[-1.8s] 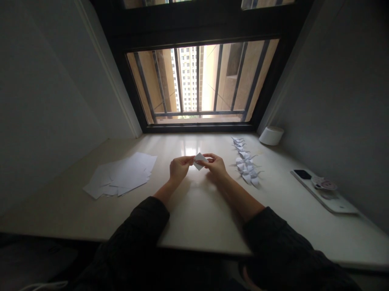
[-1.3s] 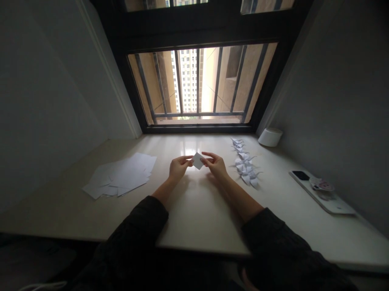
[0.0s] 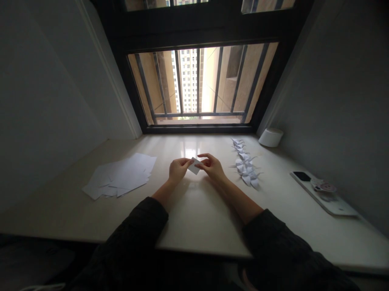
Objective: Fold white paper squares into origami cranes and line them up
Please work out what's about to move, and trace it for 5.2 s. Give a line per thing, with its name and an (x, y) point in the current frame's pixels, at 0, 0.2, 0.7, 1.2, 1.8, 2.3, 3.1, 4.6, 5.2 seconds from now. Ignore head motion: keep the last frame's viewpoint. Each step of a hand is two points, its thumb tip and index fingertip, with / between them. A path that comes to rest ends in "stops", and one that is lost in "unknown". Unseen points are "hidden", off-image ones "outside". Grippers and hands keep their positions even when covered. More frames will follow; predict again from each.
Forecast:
partly folded white origami paper: (194, 166) (194, 165) (192, 166) (194, 157) (195, 155) (196, 155) (195, 155) stops
left hand: (194, 161)/(194, 162) (192, 159)/(193, 162) (191, 159)/(192, 161) (192, 156)/(189, 150) (198, 163)/(196, 155) (198, 162)/(198, 156) (194, 158)/(193, 156) stops
right hand: (196, 164)/(198, 157) (195, 165)/(197, 158) (193, 166)/(195, 160) (197, 162)/(198, 155) (200, 159)/(199, 155) (201, 158)/(199, 157) (199, 160)/(198, 158) stops

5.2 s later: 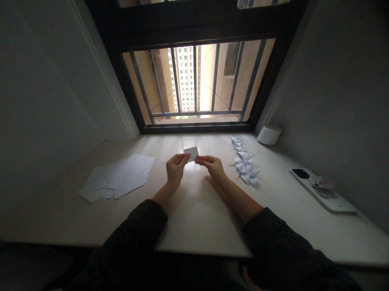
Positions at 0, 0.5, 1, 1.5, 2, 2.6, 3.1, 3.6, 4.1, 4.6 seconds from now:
partly folded white origami paper: (191, 154) (192, 154) (194, 155) (195, 156) (192, 156) (190, 163) (193, 158) (193, 160) (195, 160) (196, 156)
right hand: (198, 160)/(197, 157) (198, 160)/(201, 159) (199, 158)/(202, 154) (197, 161)/(200, 155) (197, 160)/(197, 153) (191, 170)/(190, 161) (194, 165)/(195, 157) (193, 168)/(193, 158) (197, 161)/(196, 160) (198, 159)/(197, 158)

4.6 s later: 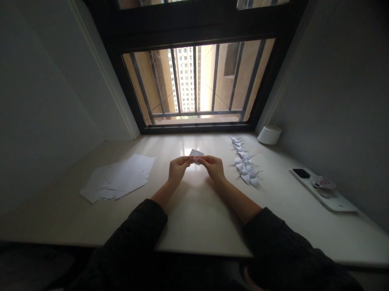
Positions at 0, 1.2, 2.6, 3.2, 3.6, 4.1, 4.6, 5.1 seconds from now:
right hand: (198, 159)/(197, 158) (199, 158)/(198, 158) (201, 158)/(201, 157) (199, 159)/(202, 158) (200, 159)/(203, 158) (198, 159)/(202, 159) (199, 160)/(206, 161) (199, 160)/(204, 153)

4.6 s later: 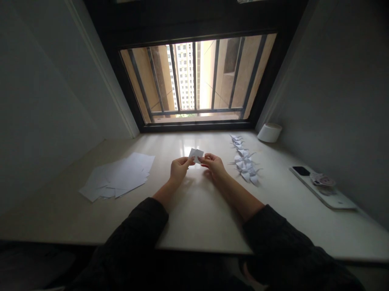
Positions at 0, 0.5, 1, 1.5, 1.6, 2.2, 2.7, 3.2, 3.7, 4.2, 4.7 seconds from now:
left hand: (194, 158)/(195, 160) (193, 159)/(192, 161) (193, 160)/(190, 156) (194, 160)/(193, 152) (193, 159)/(192, 153) (194, 159)/(192, 154) (193, 158)/(192, 155) (194, 158)/(192, 155) (193, 157)/(191, 153) (194, 157)/(192, 154) (194, 158)/(187, 154)
right hand: (199, 158)/(206, 159) (199, 158)/(204, 151) (198, 159)/(198, 156) (198, 160)/(199, 158) (197, 161)/(198, 157) (198, 159)/(199, 157) (200, 156)/(200, 155) (199, 156)/(200, 156) (199, 155)/(200, 155) (201, 155)/(202, 154) (201, 156)/(207, 157)

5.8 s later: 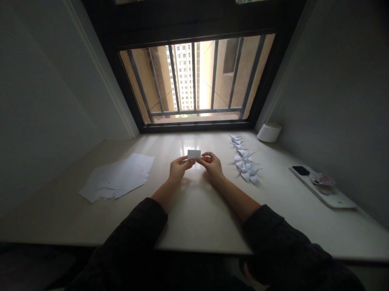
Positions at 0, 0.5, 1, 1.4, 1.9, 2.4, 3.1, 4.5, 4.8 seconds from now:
partly folded white origami paper: (194, 154) (194, 155) (195, 165) (190, 160) (191, 158) (192, 156) (193, 153) stops
left hand: (194, 160)/(192, 157) (197, 161)/(194, 157) (195, 161)/(195, 161) (189, 156)/(189, 157) (190, 155)/(186, 150) (193, 157)/(193, 156) (193, 158)/(191, 154) stops
right hand: (197, 160)/(203, 156) (201, 156)/(204, 154) (199, 159)/(197, 154) (193, 166)/(193, 159) (196, 160)/(196, 156) stops

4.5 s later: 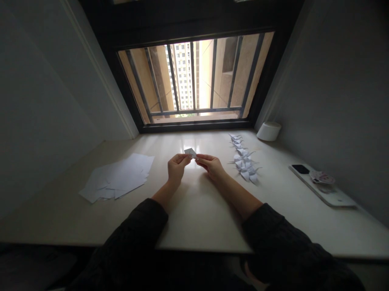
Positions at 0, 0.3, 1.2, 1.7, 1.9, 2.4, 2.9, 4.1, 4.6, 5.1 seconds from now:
partly folded white origami paper: (190, 153) (190, 153) (191, 155) (190, 158) (192, 159) (192, 160) (192, 160) (195, 161) (196, 164) (192, 157)
left hand: (191, 156)/(189, 156) (191, 156)/(188, 156) (191, 157)/(182, 157) (194, 159)/(193, 160) (193, 158)/(193, 160) (193, 160)/(193, 162) (193, 159)/(192, 161) (194, 159)/(195, 163) (196, 161)/(197, 166) (189, 155)/(191, 159)
right hand: (196, 159)/(197, 155) (197, 159)/(197, 155) (197, 158)/(199, 156) (197, 158)/(196, 156) (194, 162)/(196, 158) (194, 163)/(196, 164) (195, 161)/(196, 164) (201, 154)/(199, 161) (201, 155)/(200, 163) (193, 163)/(195, 152)

